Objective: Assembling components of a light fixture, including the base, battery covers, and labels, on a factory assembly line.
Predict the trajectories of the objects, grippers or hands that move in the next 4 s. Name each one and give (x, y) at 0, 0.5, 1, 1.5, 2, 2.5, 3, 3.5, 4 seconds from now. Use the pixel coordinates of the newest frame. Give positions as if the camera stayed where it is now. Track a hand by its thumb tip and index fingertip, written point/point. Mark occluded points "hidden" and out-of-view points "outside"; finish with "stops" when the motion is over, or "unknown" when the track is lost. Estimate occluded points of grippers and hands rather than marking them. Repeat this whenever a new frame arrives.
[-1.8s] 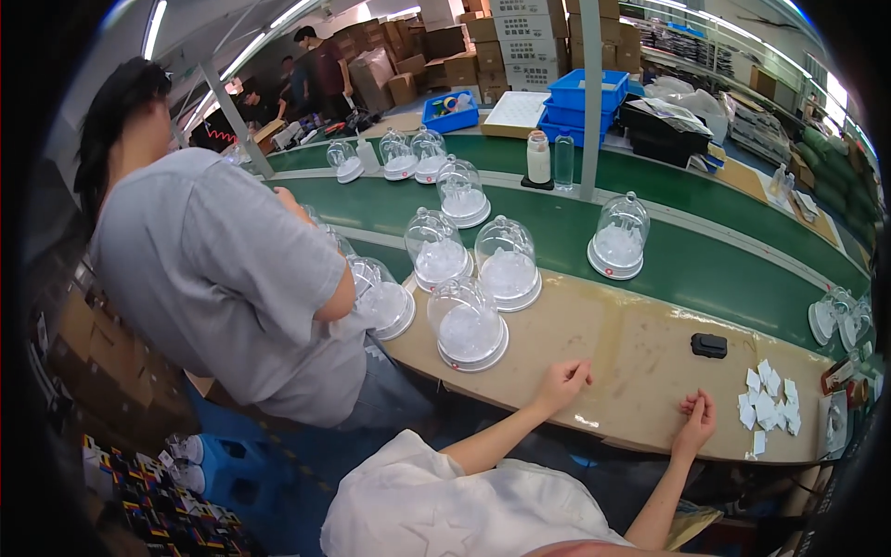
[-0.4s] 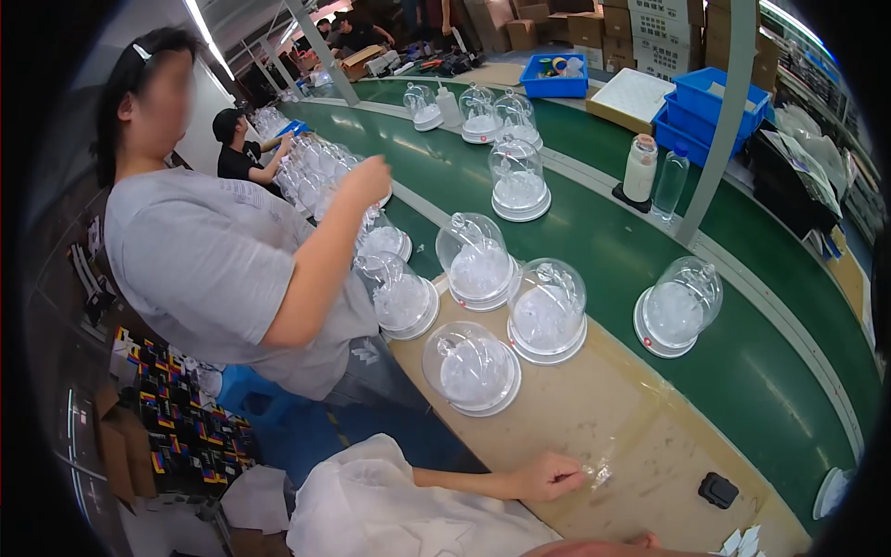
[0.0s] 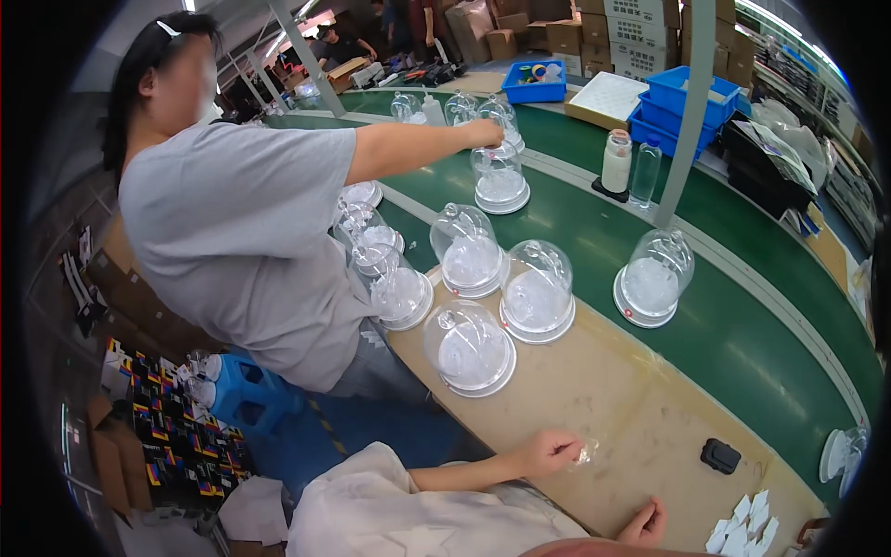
left hand: (575, 449)/(572, 458) (574, 436)/(570, 445) (579, 438)/(574, 446) (590, 446)/(580, 452) (588, 451)/(583, 456) (590, 449)/(585, 455) (589, 449)/(583, 454) (574, 442)/(571, 451) (570, 432)/(565, 445)
right hand: (652, 505)/(653, 499) (648, 507)/(648, 499) (655, 507)/(654, 499) (662, 506)/(661, 498) (660, 508)/(658, 501) (657, 509)/(656, 501) (657, 508)/(654, 502) (644, 505)/(645, 499) (730, 551)/(736, 546)

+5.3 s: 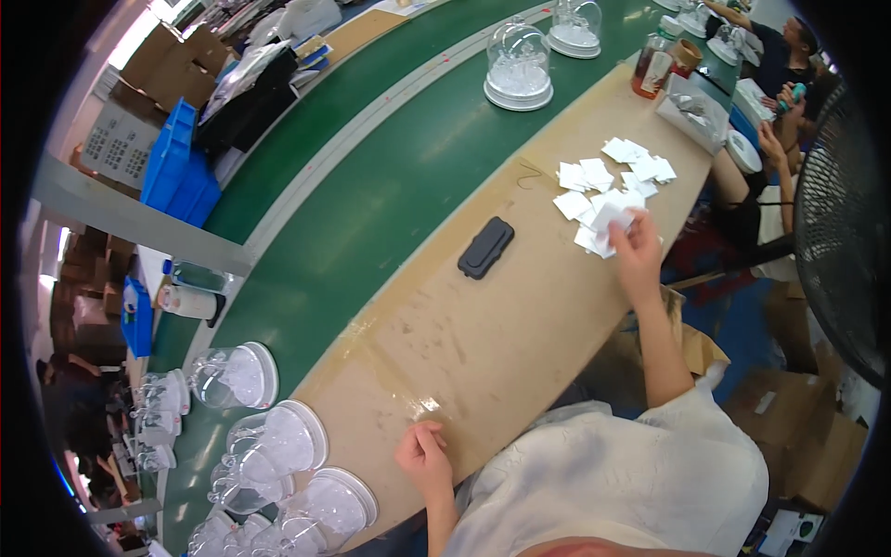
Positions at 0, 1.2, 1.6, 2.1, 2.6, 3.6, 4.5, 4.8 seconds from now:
clear dome lamp with white base: (518, 68) (494, 85) (313, 172) (184, 285) (167, 328) (232, 246) (216, 243) (208, 244)
white square battery cover: (613, 220) (536, 282) (535, 276) (398, 266) (347, 199) (289, 193) (288, 195) (291, 186)
left hand: (424, 424)/(439, 427) (483, 84)/(428, 63) (265, 238)/(290, 186) (191, 353)/(192, 265) (185, 373)/(178, 298) (204, 303)/(231, 259) (186, 329)/(200, 276) (185, 331)/(197, 276)
right hand: (608, 230)/(612, 219) (540, 287)/(540, 271) (541, 281)/(535, 275) (422, 264)/(416, 198) (351, 201)/(353, 132) (309, 185)/(301, 166) (320, 179)/(303, 161) (323, 168)/(295, 160)

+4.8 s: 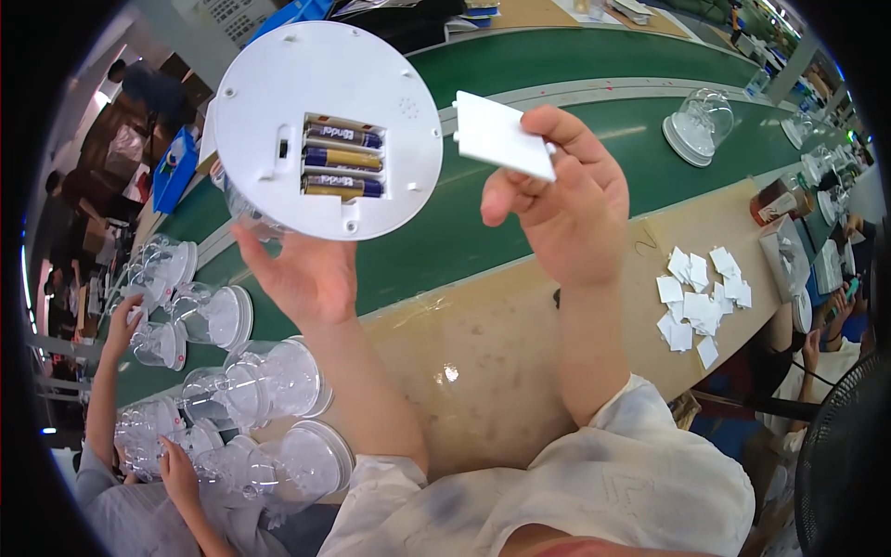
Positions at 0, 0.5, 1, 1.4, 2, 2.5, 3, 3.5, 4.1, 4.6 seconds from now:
clear dome lamp with white base: (320, 136) (333, 134) (352, 143) (364, 147) (350, 141) (351, 142) (353, 137) (350, 132) (352, 141) (354, 152)
white square battery cover: (503, 136) (511, 147) (516, 156) (486, 153) (454, 148) (462, 146) (461, 139) (460, 138) (496, 135) hidden
left hand: (234, 228)/(272, 165) (235, 228)/(287, 167) (232, 237)/(289, 169) (244, 237)/(292, 170) (240, 240)/(279, 174) (240, 239)/(279, 174) (241, 239)/(272, 175) (242, 244)/(268, 179) (276, 229)/(281, 175) (284, 219)/(288, 174)
right hand: (565, 148)/(521, 111) (546, 133)/(526, 125) (508, 191)/(548, 156) (483, 190)/(518, 156) (454, 207)/(470, 149) (469, 199)/(481, 149) (472, 190)/(486, 144) (473, 185)/(486, 144) (493, 172)/(497, 132) (505, 192)/(491, 136)

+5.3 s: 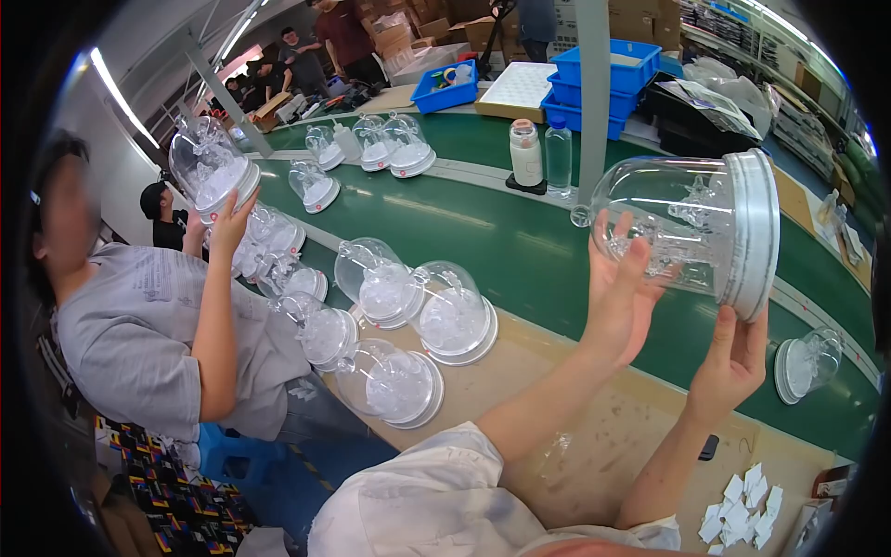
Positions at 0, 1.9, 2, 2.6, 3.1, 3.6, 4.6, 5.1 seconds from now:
clear dome lamp with white base: (686, 231) (635, 228) (636, 242) (647, 274) (622, 260) (622, 260) (622, 260) hidden
clear dome lamp with white base: (807, 365) (807, 365) (807, 365) (807, 365) (807, 365) (788, 357) (761, 326) (712, 297)
white square battery cover: hidden hidden hidden (772, 502) (771, 482) (756, 525) (723, 515) (749, 419)
left hand: (637, 241)/(614, 208) (652, 252)/(600, 179) (655, 260)/(613, 188) (665, 293)/(660, 223) (723, 305)/(737, 271) (768, 370)/(785, 319) (702, 267)/(725, 265) (610, 233)/(668, 233)
right hand: (730, 307)/(761, 279) (760, 456)/(778, 432) (746, 498)/(758, 483) (762, 511)/(769, 506) (762, 488)/(771, 484) (750, 536)/(758, 533) (728, 521)/(741, 510) (769, 427)/(775, 408)

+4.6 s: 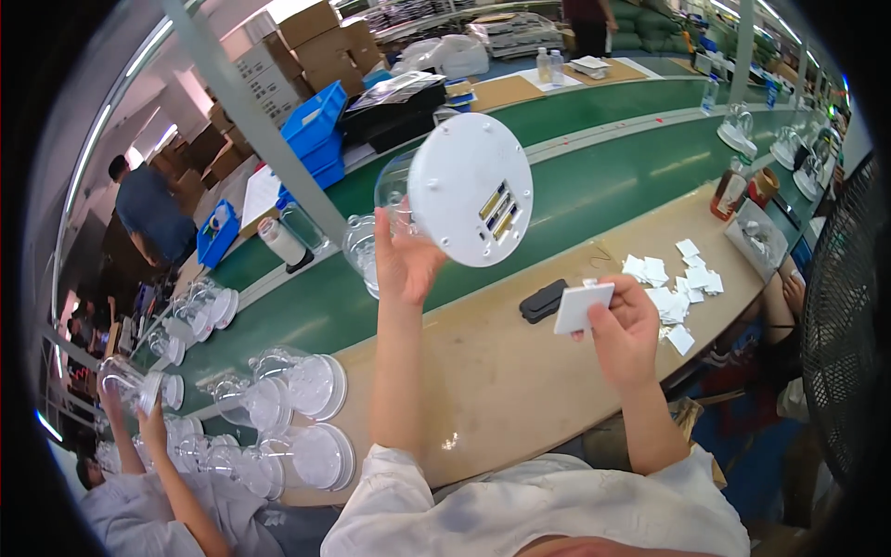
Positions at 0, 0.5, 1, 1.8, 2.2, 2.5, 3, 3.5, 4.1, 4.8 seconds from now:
clear dome lamp with white base: (457, 191) (394, 215) (338, 229) (349, 219) (368, 222) (363, 229) (358, 242) (366, 245) (372, 243) (362, 236)
white square battery cover: (583, 308) (474, 241) (461, 202) (465, 236) (452, 233) (440, 239) (408, 255) (404, 259) (409, 256) (410, 248)
left hand: (379, 207)/(416, 187) (316, 246)/(354, 211) (304, 273)/(333, 240) (307, 266)/(335, 233) (300, 266)/(334, 231) (279, 277)/(320, 232) (279, 281)/(313, 241) (282, 284)/(311, 244) (287, 282)/(322, 241) (279, 281)/(309, 239)
right hand: (594, 306)/(596, 288) (487, 226)/(484, 214) (461, 212)/(476, 186) (484, 222)/(480, 210) (464, 223)/(463, 216) (454, 227)/(452, 231) (427, 257)/(431, 264) (422, 263)/(424, 267) (425, 254)/(422, 247) (426, 256)/(431, 225)

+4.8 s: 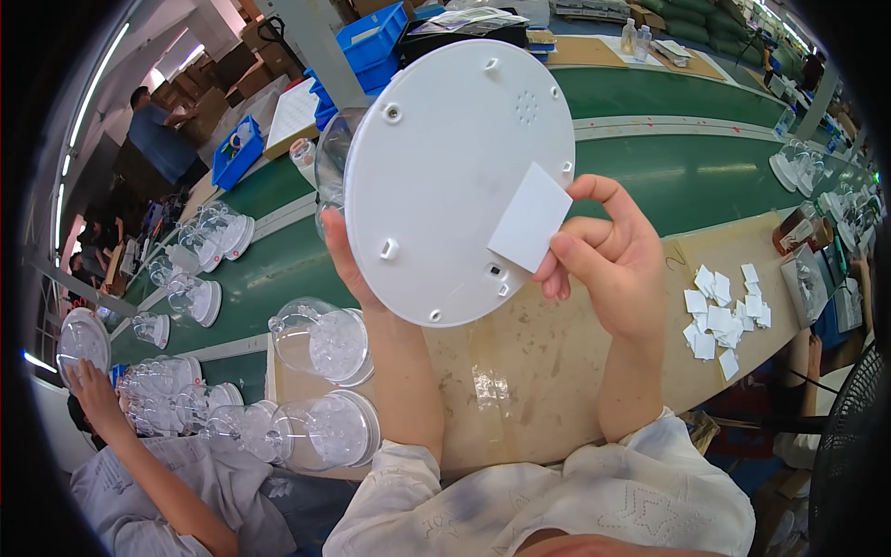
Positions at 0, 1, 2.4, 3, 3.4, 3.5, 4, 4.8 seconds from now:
clear dome lamp with white base: (452, 182) (478, 174) (462, 181) (469, 181) (467, 180) (465, 180) (467, 173) (471, 171)
white square battery cover: (530, 217) (535, 227) (520, 235) (524, 234) (522, 232) (518, 233) (519, 224) (527, 222)
left hand: (321, 222)/(370, 172) (357, 227)/(391, 191) (365, 235)/(390, 205) (349, 246)/(392, 195) (371, 230)/(403, 200) (376, 229)/(409, 197) (365, 225)/(405, 188) (375, 221)/(407, 188)
right hand: (558, 236)/(563, 194) (578, 214)/(539, 184) (559, 236)/(534, 188) (559, 237)/(537, 190) (558, 235)/(535, 190) (559, 235)/(538, 188) (558, 228)/(536, 184) (562, 226)/(536, 186)

